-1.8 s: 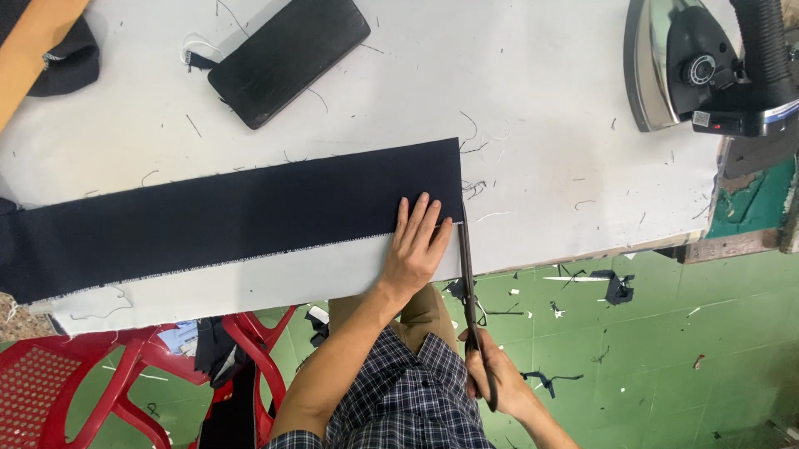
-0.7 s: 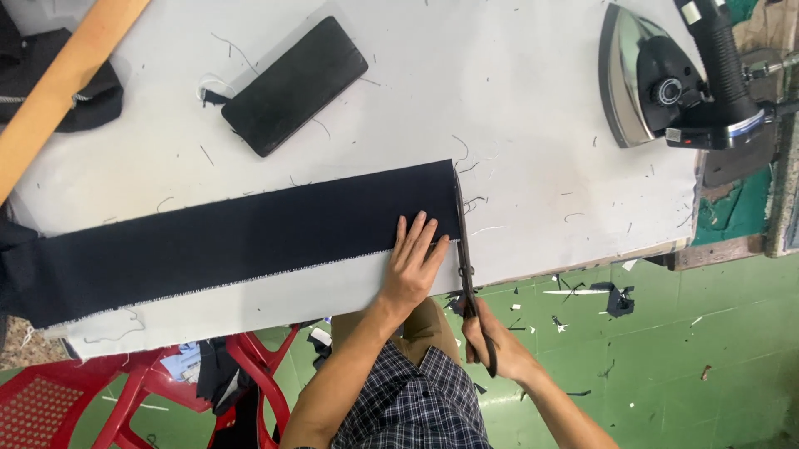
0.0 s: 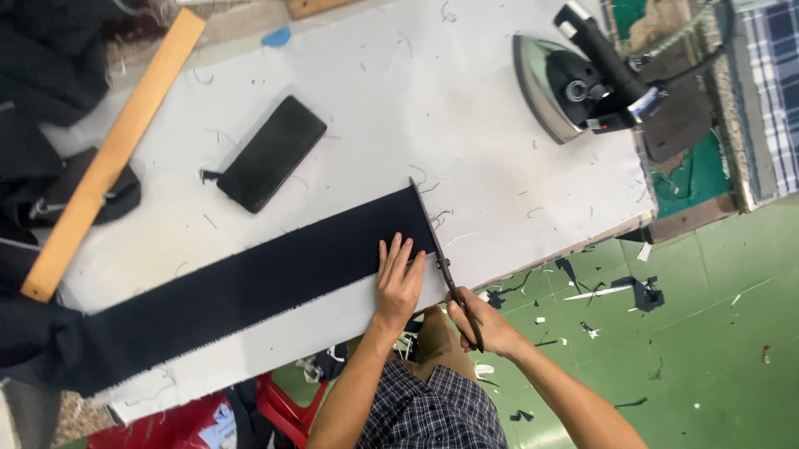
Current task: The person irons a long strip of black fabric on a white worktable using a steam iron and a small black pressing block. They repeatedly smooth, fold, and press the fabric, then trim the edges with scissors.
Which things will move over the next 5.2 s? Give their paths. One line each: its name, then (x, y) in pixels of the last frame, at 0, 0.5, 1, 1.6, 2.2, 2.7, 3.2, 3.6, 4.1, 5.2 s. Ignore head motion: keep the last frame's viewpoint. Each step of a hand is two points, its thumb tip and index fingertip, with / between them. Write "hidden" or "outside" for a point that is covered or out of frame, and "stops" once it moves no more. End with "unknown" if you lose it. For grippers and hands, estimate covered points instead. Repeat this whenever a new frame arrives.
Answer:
long black fabric strip: (237, 289) (237, 289) (237, 289) (237, 289) (213, 317) (186, 328) (226, 301) (298, 244) (256, 250) (256, 250)
large tailor's scissors: (443, 264) (491, 266) (433, 96) (393, 57) stops
steam iron: (582, 85) (582, 85) (582, 85) (582, 85) (582, 85) (582, 85) (582, 85) (582, 85) (582, 85) (516, 187)
left hand: (419, 257)/(424, 253) (426, 255)/(427, 246) (429, 247)/(420, 234) (424, 246)/(422, 230) (369, 251)/(381, 250) (277, 343)/(255, 344) (303, 328)/(270, 326) (351, 283)/(315, 267) (339, 282)/(306, 270) (370, 248)/(330, 231)
right hand: (450, 300)/(446, 312) (476, 309)/(482, 304) (464, 141)/(453, 111) (596, 115)/(603, 83) (420, 315)/(410, 288) (374, 261)/(383, 256) (413, 250)/(424, 246) (613, 190)/(622, 196) (560, 171)/(575, 151) (513, 191)/(493, 152)

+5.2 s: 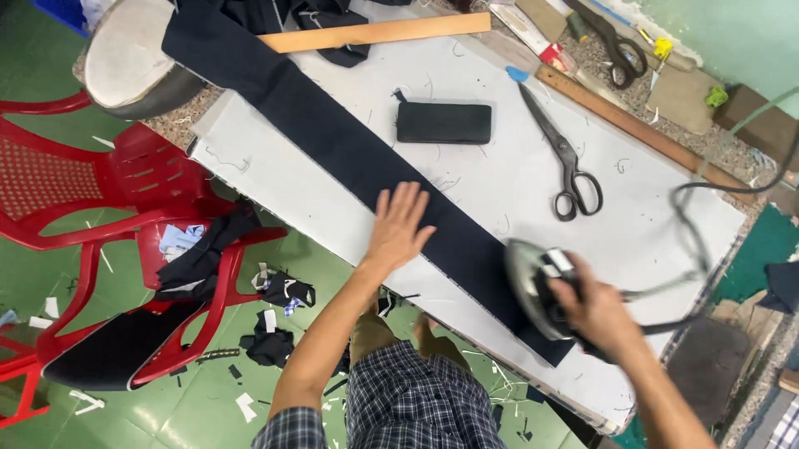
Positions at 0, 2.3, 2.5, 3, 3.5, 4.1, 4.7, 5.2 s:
steam iron: (556, 289) (408, 235) (433, 259) (449, 266) (456, 260) (453, 258) (360, 191) (286, 139)
black pressing block: (443, 122) (443, 122) (443, 122) (443, 122) (447, 120) (280, 193) (395, 290) (402, 236)
right hand: (554, 286)/(565, 255) (390, 219)/(411, 204) (412, 248)/(434, 235) (424, 263)/(443, 250) (430, 269)/(444, 256) (429, 267)/(437, 244) (339, 188)/(358, 178) (271, 137)/(288, 121)

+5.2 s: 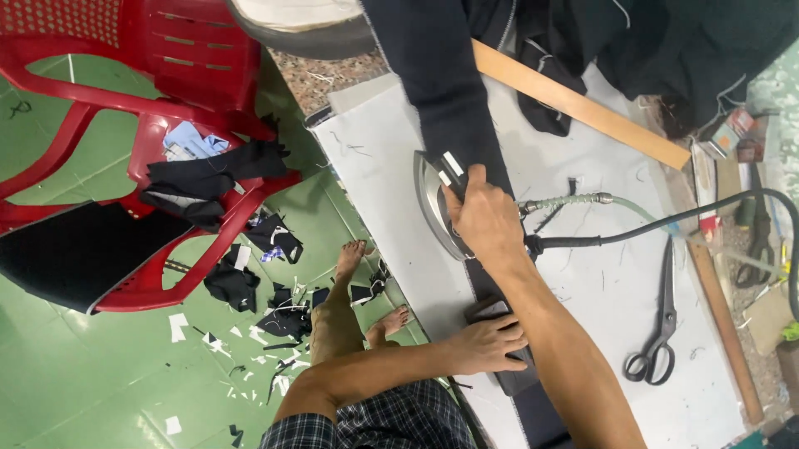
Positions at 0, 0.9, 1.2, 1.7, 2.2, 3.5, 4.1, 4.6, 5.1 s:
steam iron: (464, 206) (468, 242) (468, 236) (455, 193) (476, 252) (487, 299) (429, 201) (430, 197) (517, 353)
black pressing block: (503, 343) (492, 347) (489, 347) (444, 339) (346, 304) (414, 185) (341, 129) (364, 159) (377, 265)
left hand: (505, 345)/(523, 362) (487, 375)/(521, 359) (484, 366)/(504, 353) (438, 374)/(453, 326) (319, 292)/(357, 280) (404, 158)/(437, 191) (323, 93)/(367, 144) (345, 127)/(392, 165) (373, 263)/(382, 249)
right hand: (445, 190)/(475, 186) (452, 217)/(473, 215) (451, 215)/(473, 215) (436, 168)/(466, 162) (463, 232)/(482, 227) (467, 269)/(485, 276) (391, 172)/(428, 169) (431, 176)/(428, 167) (502, 357)/(505, 340)

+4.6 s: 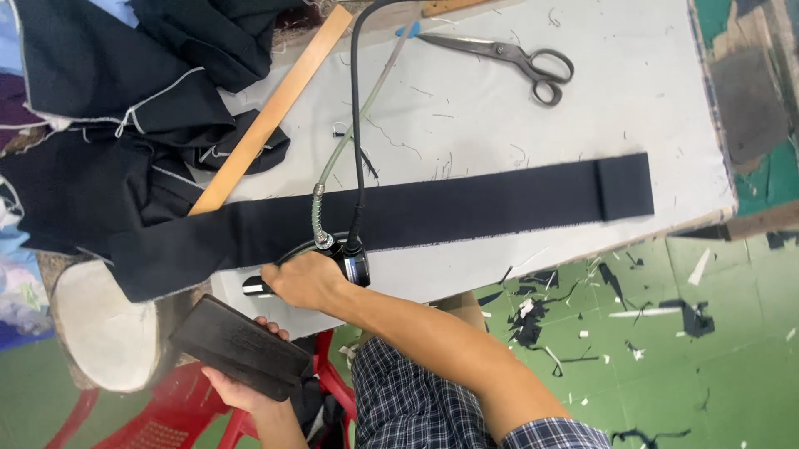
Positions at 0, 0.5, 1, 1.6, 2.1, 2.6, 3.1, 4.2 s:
large tailor's scissors: (506, 52) (506, 52) (506, 52) (506, 52) (506, 52) (506, 52) (506, 52) (526, 62)
steam iron: (312, 271) (471, 229) (575, 217) (502, 226) (469, 229) (532, 226) (375, 246) (328, 246)
black pressing block: (241, 348) (363, 324) (438, 242) (301, 265) (304, 267) (302, 266) (276, 322) (492, 155)
left hand: (205, 367)/(255, 322) (355, 333)/(355, 313) (463, 244)/(442, 223) (323, 253)/(287, 252) (318, 256)/(289, 252) (329, 256)/(291, 251) (301, 319)/(258, 331) (517, 160)/(504, 127)
right hand: (286, 276)/(281, 272) (458, 254)/(448, 243) (563, 244)/(543, 216) (485, 246)/(489, 224) (448, 245)/(450, 224) (518, 241)/(517, 217) (353, 260)/(354, 238) (565, 90)/(551, 59)

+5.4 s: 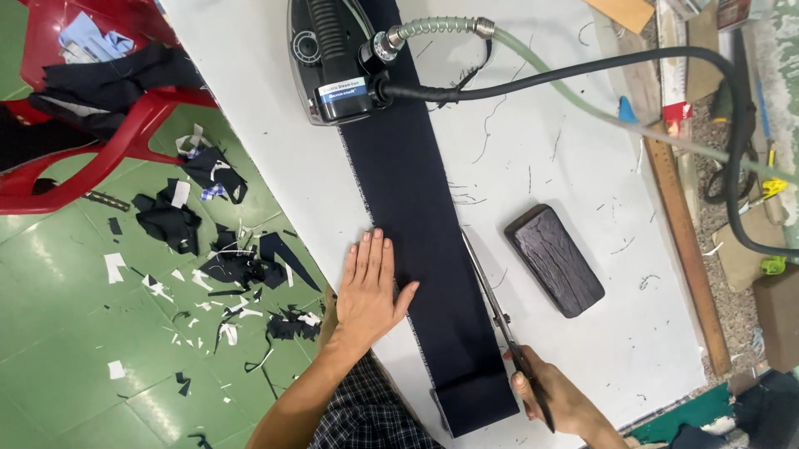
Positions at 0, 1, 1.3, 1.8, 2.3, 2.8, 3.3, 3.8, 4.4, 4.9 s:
large tailor's scissors: (502, 321) (485, 300) (479, 287) (474, 275) (509, 303) (618, 381) (650, 332) (644, 340) stops
steam iron: (332, 52) (332, 52) (332, 52) (332, 52) (332, 52) (332, 52) (332, 52) (345, 47) (372, 157) (447, 341)
black pressing block: (556, 261) (556, 261) (556, 261) (556, 261) (556, 261) (573, 259) (638, 224) (638, 224) (638, 224) (640, 233)
left hand: (418, 280)/(388, 240) (418, 281)/(388, 238) (419, 280)/(386, 238) (417, 280)/(386, 238) (433, 275)/(407, 231) (555, 284)/(598, 279) (516, 355)/(530, 346) (260, 206)/(264, 192) (147, 84)/(146, 52) (601, 254)/(632, 215)
right hand: (515, 372)/(500, 364) (487, 349)/(478, 334) (479, 334)/(474, 330) (473, 321)/(467, 318) (496, 354)/(504, 335) (579, 405)/(605, 403) (616, 374)/(641, 359) (369, 107)/(394, 61) (329, 109)/(360, 109) (439, 337)/(463, 328)

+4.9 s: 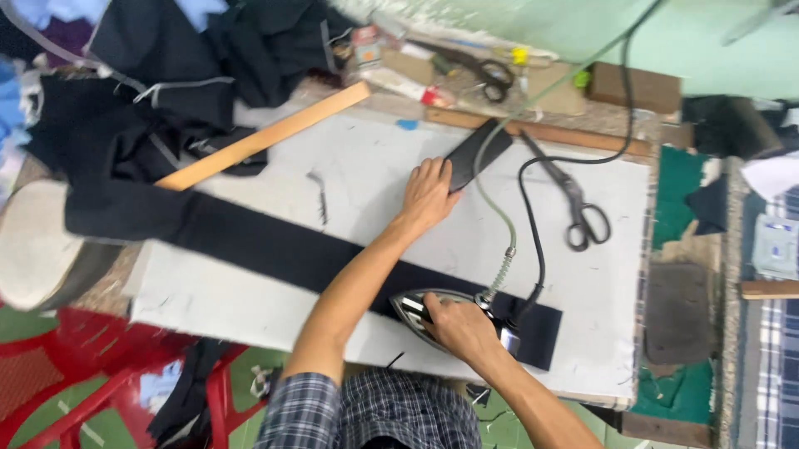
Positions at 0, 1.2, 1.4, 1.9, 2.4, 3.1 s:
long black fabric strip: (306, 258) (306, 258) (306, 258) (306, 258) (313, 261) (263, 235)
steam iron: (452, 321) (479, 209) (476, 207) (485, 217) stops
black pressing block: (474, 157) (264, 255) (304, 277) (358, 201) (356, 187) (356, 187)
left hand: (459, 193)/(447, 162) (241, 276)/(265, 238) (282, 294)/(309, 263) (345, 225)/(364, 196) (413, 286)/(439, 298) (276, 232)/(266, 224)
right hand: (427, 324)/(434, 306) (473, 211)/(489, 181) (499, 241)/(499, 203) (526, 320)/(543, 307) (461, 333)/(468, 323) (413, 312)/(446, 301)

